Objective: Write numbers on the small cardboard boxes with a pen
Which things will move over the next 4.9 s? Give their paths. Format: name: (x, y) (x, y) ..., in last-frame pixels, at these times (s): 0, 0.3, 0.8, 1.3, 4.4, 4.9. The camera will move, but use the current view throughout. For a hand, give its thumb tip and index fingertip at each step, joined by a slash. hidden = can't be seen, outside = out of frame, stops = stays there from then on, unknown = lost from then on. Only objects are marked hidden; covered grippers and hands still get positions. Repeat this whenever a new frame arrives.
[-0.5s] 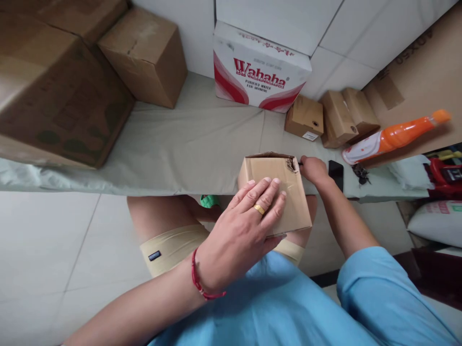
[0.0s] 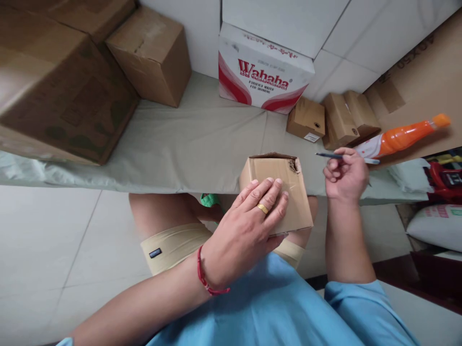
cardboard box with torn corner hole: (278, 190) (278, 192) (278, 191) (276, 193) (279, 222) (283, 203)
pen: (346, 158) (370, 169) (347, 163) (337, 159) (304, 162) (304, 162)
left hand: (284, 231)/(289, 197) (284, 232)/(289, 197) (284, 231)/(289, 198) (282, 234)/(288, 200) (275, 255)/(290, 246) (284, 241)/(291, 218)
right hand: (339, 152)/(334, 154) (350, 159)/(355, 163) (325, 155)/(318, 168) (311, 152)/(305, 163) unknown

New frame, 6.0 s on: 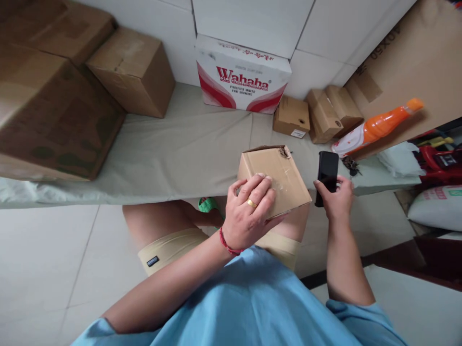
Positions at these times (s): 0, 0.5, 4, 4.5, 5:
cardboard box with torn corner hole: (274, 180) (266, 177) (294, 222) (195, 168) (102, 117)
left hand: (286, 214)/(277, 192) (285, 209)/(280, 191) (261, 199)/(263, 199) unknown

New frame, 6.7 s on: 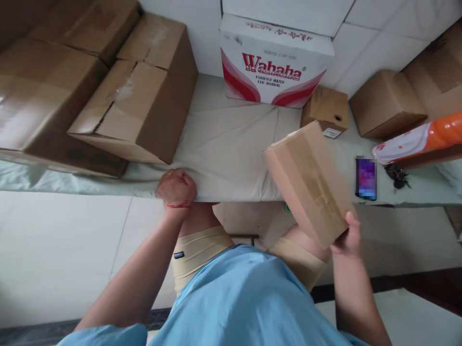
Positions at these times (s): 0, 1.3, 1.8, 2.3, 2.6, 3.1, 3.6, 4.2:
long narrow cardboard box: hidden (266, 226) (265, 230) (269, 232) (274, 243) (278, 233) (275, 221) (266, 237)
left hand: (183, 177)/(187, 179) (229, 217)/(231, 206) (221, 215)/(224, 203) (212, 196)/(224, 207) (222, 203)/(230, 211) (227, 213)/(232, 209) (237, 243)/(226, 192) (237, 244)/(230, 195)

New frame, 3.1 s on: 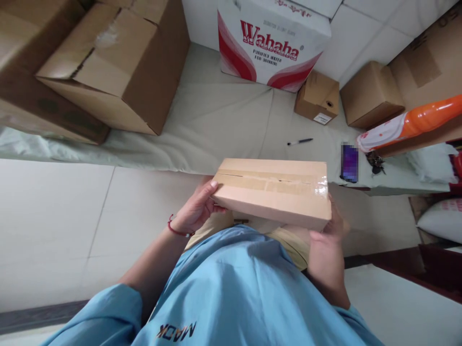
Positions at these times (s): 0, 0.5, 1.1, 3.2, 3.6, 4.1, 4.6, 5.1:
pen: (300, 141) (300, 141) (300, 141) (300, 141) (300, 141) (300, 141) (300, 143) (334, 157)
long narrow cardboard box: (271, 192) (270, 183) (265, 196) (232, 174) (238, 164) stops
left hand: (221, 181)/(225, 183) (231, 206)/(220, 162) (230, 210)/(223, 166) (186, 158)/(200, 167) unknown
right hand: (325, 191)/(314, 186) (313, 192)/(308, 184) (312, 207)/(305, 181) (290, 178)/(279, 172) (291, 164)/(282, 168) (308, 152)/(307, 148) (301, 151)/(303, 149) (342, 150)/(334, 158)

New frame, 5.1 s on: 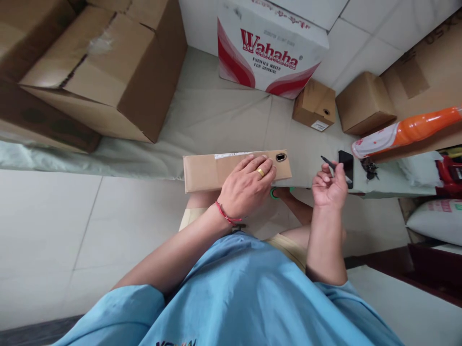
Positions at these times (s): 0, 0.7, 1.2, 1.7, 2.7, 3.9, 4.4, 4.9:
pen: (336, 169) (320, 158) (308, 153) (311, 153) (307, 152) (313, 156) (329, 168) (312, 166)
left hand: (270, 179)/(277, 171) (269, 178)/(281, 171) (270, 178)/(281, 169) (270, 178)/(279, 169) (270, 178)/(279, 169) (270, 178)/(279, 169) (268, 178)/(277, 170) (262, 179)/(267, 183)
right hand: (341, 160)/(333, 167) (296, 153)/(294, 159) (287, 152)/(285, 160) (293, 153)/(290, 157) (290, 148)/(288, 153) (296, 152)/(294, 156) (310, 157)/(312, 162) (301, 166)/(308, 177)

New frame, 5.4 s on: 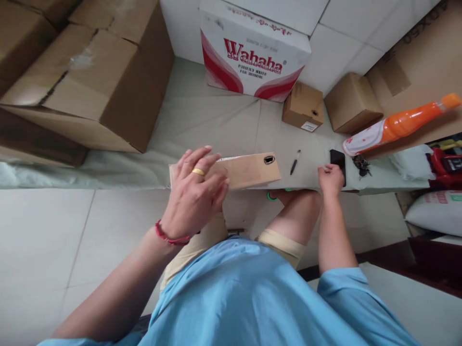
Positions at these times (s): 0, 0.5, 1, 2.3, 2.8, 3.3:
black smartphone: (339, 165) (337, 166) (328, 179) (288, 178) (347, 171) hidden
left hand: (227, 180)/(229, 178) (219, 179)/(220, 174) (231, 190)/(219, 178) (232, 188)/(222, 180) (233, 189)/(224, 180) (230, 187)/(223, 178)
right hand: (319, 167)/(323, 167) (326, 170)/(346, 173) (318, 180)/(331, 180) (277, 190)/(302, 174) (335, 175)/(354, 176) unknown

